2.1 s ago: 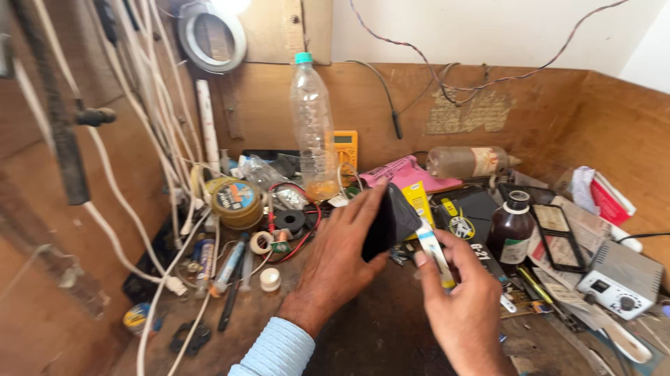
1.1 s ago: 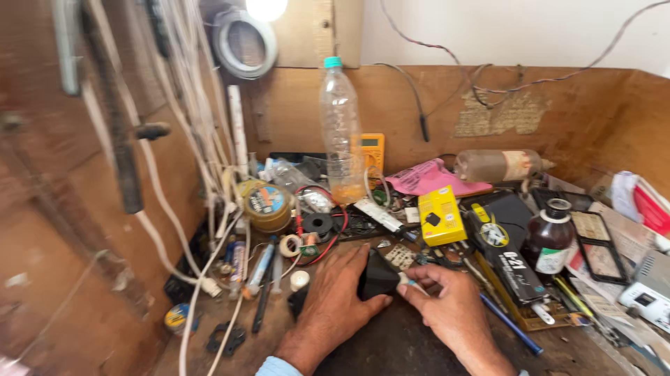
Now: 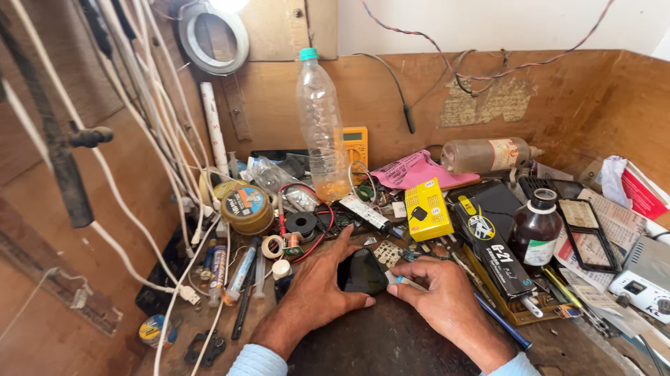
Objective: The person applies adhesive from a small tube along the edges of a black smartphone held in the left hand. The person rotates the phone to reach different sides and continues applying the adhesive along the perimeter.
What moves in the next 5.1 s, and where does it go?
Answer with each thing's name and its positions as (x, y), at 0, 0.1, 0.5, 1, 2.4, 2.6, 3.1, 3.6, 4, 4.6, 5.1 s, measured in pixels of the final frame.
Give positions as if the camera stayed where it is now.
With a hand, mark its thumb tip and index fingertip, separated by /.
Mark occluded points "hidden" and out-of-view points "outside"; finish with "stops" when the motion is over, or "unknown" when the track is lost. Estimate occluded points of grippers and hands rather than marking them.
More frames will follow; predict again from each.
black smartphone: (343, 280) (343, 280) (344, 280) (345, 281) (329, 277) (327, 277) stops
small white, blue and yellow tube: (406, 283) (407, 282) (408, 281) (411, 281) (398, 258) stops
dark brown bottle with white-green label: (535, 232) (535, 232) (535, 232) (535, 232) (489, 204) (443, 215) (409, 224) stops
left hand: (369, 306)/(345, 224) (370, 307)/(346, 222) (371, 308)/(349, 225) (373, 306)/(344, 222) (367, 283)/(337, 256) (367, 283)/(343, 260) (362, 286)/(337, 258) (363, 287)/(337, 255) (362, 286)/(339, 256) (363, 289)/(340, 260) (365, 288)/(337, 252)
right hand: (392, 288)/(395, 269) (391, 289)/(393, 272) (394, 289)/(394, 273) (395, 290)/(395, 261) (470, 232)/(486, 180) (443, 238)/(435, 182) (428, 235)/(386, 201) (421, 225)/(379, 206) (413, 222)/(380, 208) (416, 223)/(381, 206) (418, 233)/(383, 206)

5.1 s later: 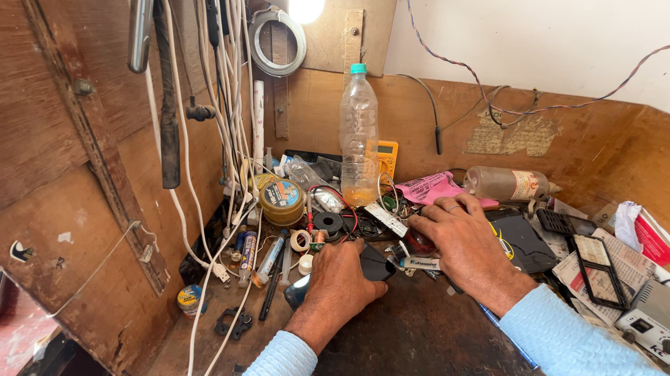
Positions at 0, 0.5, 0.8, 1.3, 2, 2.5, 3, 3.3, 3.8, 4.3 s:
black smartphone: (344, 276) (345, 279) (347, 284) (351, 289) (347, 290) (346, 290) (354, 286) stops
dark brown bottle with white-green label: (427, 239) (451, 214) (459, 217) (439, 240) (426, 255) (438, 240) (568, 213) (561, 231) (541, 232) (538, 233)
left hand: (384, 291)/(360, 255) (383, 289)/(369, 269) (386, 293)/(374, 271) (386, 304)/(369, 280) (387, 303)/(385, 262) (383, 305)/(371, 280) stops
right hand: (439, 247)/(409, 218) (444, 240)/(450, 189) (448, 247)/(460, 191) (451, 263)/(426, 217) (440, 251)/(403, 231) (440, 254)/(421, 211) (549, 216)/(557, 203) (543, 232)/(560, 218) (517, 245)/(554, 219) (514, 246)/(574, 214)

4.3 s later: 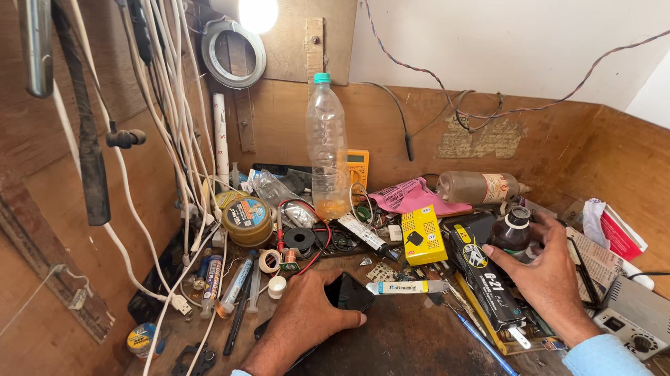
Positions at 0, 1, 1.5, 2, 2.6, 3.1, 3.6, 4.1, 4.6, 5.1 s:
small white, blue and yellow tube: (403, 287) (403, 287) (391, 291) (392, 294) (393, 295) (391, 295) (388, 295) stops
dark brown bottle with white-green label: (510, 236) (506, 252) stops
left hand: (358, 320)/(349, 297) (357, 322)/(344, 286) (358, 325)/(341, 266) (357, 329)/(338, 270) (360, 331)/(343, 265) (359, 329)/(340, 270) (357, 329)/(339, 273) (357, 325)/(339, 272) (354, 326)/(336, 272) (353, 330)/(335, 274)
right hand: (488, 250)/(543, 214) (506, 265)/(592, 226) (391, 286)/(393, 263) (377, 295)/(382, 291) (379, 300)/(380, 285) (380, 299)/(384, 295) (376, 295)/(381, 294) (373, 292)/(374, 295) stops

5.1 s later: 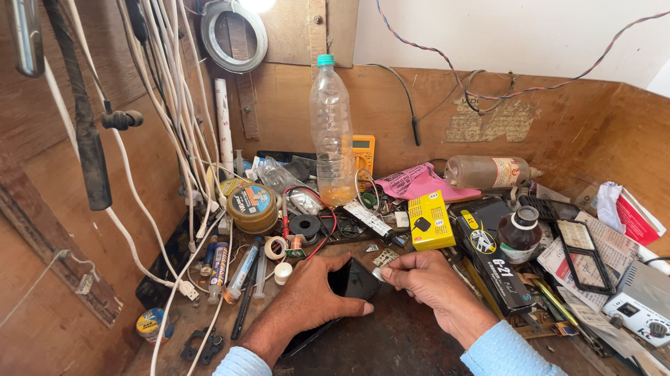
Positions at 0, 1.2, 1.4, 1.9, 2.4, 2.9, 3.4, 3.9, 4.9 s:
small white, blue and yellow tube: (393, 276) (393, 285) (392, 285) (398, 286) (395, 288) (403, 293) (402, 296) (403, 300) (402, 302)
right hand: (384, 274)/(384, 277) (381, 285)/(389, 287) (381, 285)/(388, 285) (379, 280)/(387, 283) (379, 284)/(392, 292) (381, 284)/(391, 285) (379, 287)/(393, 292) (380, 289)/(391, 294) (378, 289)/(389, 296)

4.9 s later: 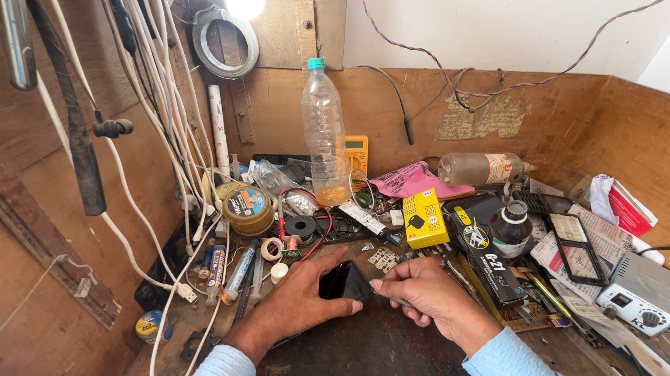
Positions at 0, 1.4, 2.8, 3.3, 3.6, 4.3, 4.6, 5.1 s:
black smartphone: (322, 294) (326, 294) (316, 267) (319, 267) (321, 265) (320, 273) (322, 279) (325, 278)
small white, blue and yellow tube: (399, 298) (393, 292) (404, 296) (410, 293) (420, 283) (426, 263) (421, 269) (428, 275)
left hand: (357, 309)/(345, 248) (359, 313)/(344, 236) (302, 225)/(333, 225) (298, 229)/(329, 222) (301, 228)/(333, 226) (301, 233)/(329, 231) (303, 231)/(332, 233) (309, 228)/(338, 239)
right hand: (375, 285)/(386, 292) (376, 284)/(383, 292) (394, 293)/(405, 296) (400, 291)/(412, 297) (414, 282)/(421, 278) (435, 275)/(427, 252) (424, 279)/(423, 255) (391, 304)/(396, 282)

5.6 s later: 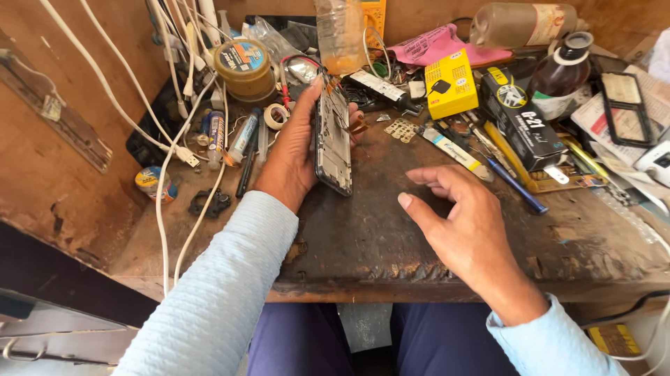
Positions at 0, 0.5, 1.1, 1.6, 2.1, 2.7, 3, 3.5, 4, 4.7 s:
black smartphone: (334, 136) (341, 137) (340, 145) (340, 148) (340, 148) stops
left hand: (314, 82)/(344, 96) (322, 79)/(339, 96) (322, 88)/(351, 109) (320, 92)/(343, 104) (321, 95)/(339, 106) (322, 91)/(340, 104) (320, 87)/(338, 100) (321, 85)/(341, 101) (323, 87)/(337, 92) (322, 89)/(336, 97)
right hand: (407, 199)/(414, 176) (404, 198)/(413, 174) (406, 205)/(416, 184) (436, 191)/(441, 178) (553, 145)/(551, 137) (503, 158)/(508, 156) (460, 184)/(464, 178) (451, 187)/(449, 182) (463, 162)/(468, 155) (451, 157)/(464, 141)

